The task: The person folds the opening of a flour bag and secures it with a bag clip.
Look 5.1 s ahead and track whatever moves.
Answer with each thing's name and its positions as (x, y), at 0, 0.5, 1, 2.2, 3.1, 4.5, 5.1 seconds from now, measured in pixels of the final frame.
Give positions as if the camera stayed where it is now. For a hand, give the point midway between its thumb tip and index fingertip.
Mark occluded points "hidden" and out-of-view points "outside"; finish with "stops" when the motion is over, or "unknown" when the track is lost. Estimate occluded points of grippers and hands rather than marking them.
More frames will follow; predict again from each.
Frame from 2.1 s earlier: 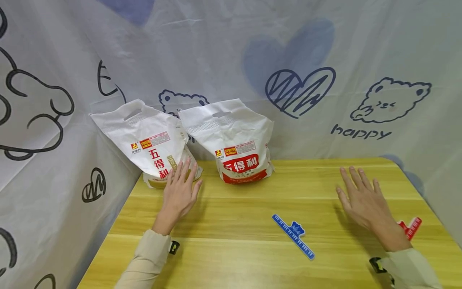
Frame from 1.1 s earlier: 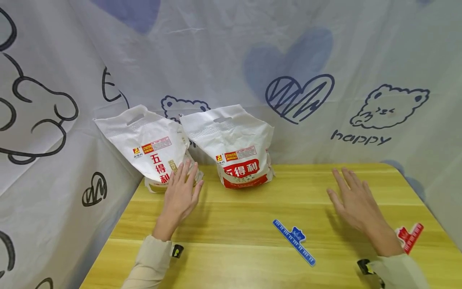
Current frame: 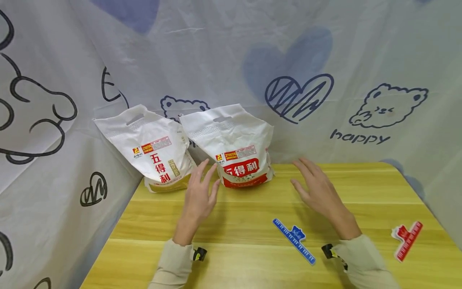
left hand: (218, 171) (225, 173) (231, 176) (235, 175) (235, 173) (236, 175) (235, 177)
right hand: (289, 169) (274, 174) (263, 175) (255, 171) (252, 171) stops

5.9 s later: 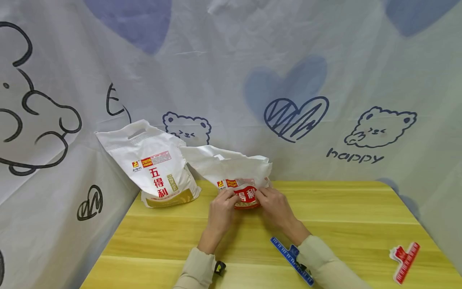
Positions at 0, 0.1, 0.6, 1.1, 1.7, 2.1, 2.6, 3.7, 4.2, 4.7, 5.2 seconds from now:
white flour bag with red label: (236, 175) (237, 176) (238, 178) (243, 180) (248, 185) (252, 187) (253, 190) (256, 194) stops
left hand: (237, 196) (237, 196) (239, 199) (241, 202) (247, 207) (250, 210) (253, 214) (251, 219) (252, 219) (252, 220) (254, 213)
right hand: (254, 193) (254, 195) (257, 197) (260, 202) (265, 208) (268, 213) (272, 217) (273, 224) (273, 225) (277, 221) (283, 211)

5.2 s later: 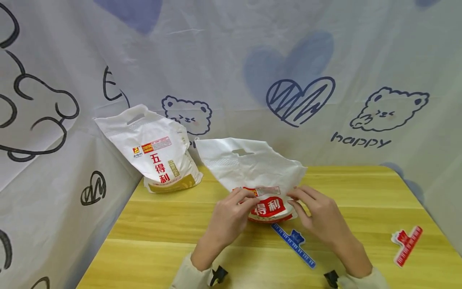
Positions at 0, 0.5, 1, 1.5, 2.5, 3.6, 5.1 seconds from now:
white flour bag with red label: (259, 180) (260, 180) (261, 181) (263, 184) (262, 185) (262, 187) (264, 188)
left hand: (255, 200) (254, 187) (251, 155) (257, 152) (257, 162) (234, 156) (240, 155)
right hand: (284, 197) (302, 178) (298, 171) (298, 172) (297, 177) (290, 177) (294, 175)

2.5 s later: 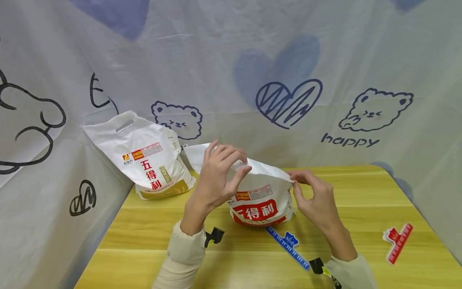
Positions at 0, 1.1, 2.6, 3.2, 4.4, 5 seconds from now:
left hand: (247, 166) (224, 160) (230, 159) stops
right hand: (287, 179) (281, 179) (285, 177) (287, 176) (295, 184) (294, 199)

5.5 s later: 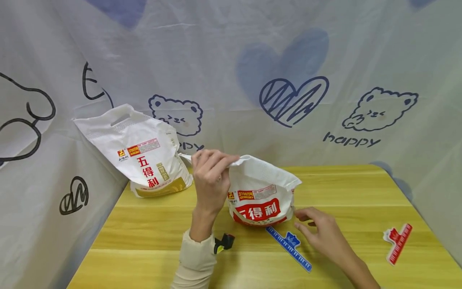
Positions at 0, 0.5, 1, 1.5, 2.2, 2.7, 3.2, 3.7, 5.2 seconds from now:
blue bag clip: (289, 246) (289, 246) (289, 247) (289, 247) (293, 247) (298, 246) (300, 245) (307, 241) (316, 229)
right hand: (290, 216) (286, 227) (282, 233) (282, 232) (285, 232) (289, 232) (290, 228) (295, 228) (306, 219)

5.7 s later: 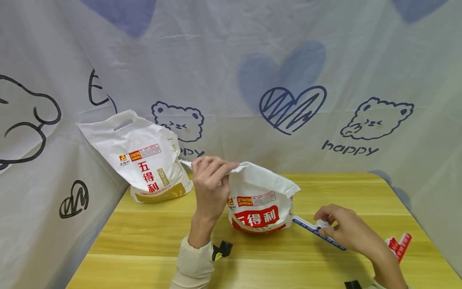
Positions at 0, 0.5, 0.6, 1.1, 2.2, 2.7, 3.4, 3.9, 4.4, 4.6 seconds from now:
blue bag clip: (319, 231) (322, 227) (322, 225) (323, 221) (325, 209) (323, 206) (326, 202) (326, 197) (325, 194) (323, 194)
right hand: (310, 221) (313, 217) (314, 217) (315, 213) (320, 201) (322, 198) (324, 195) (325, 190) stops

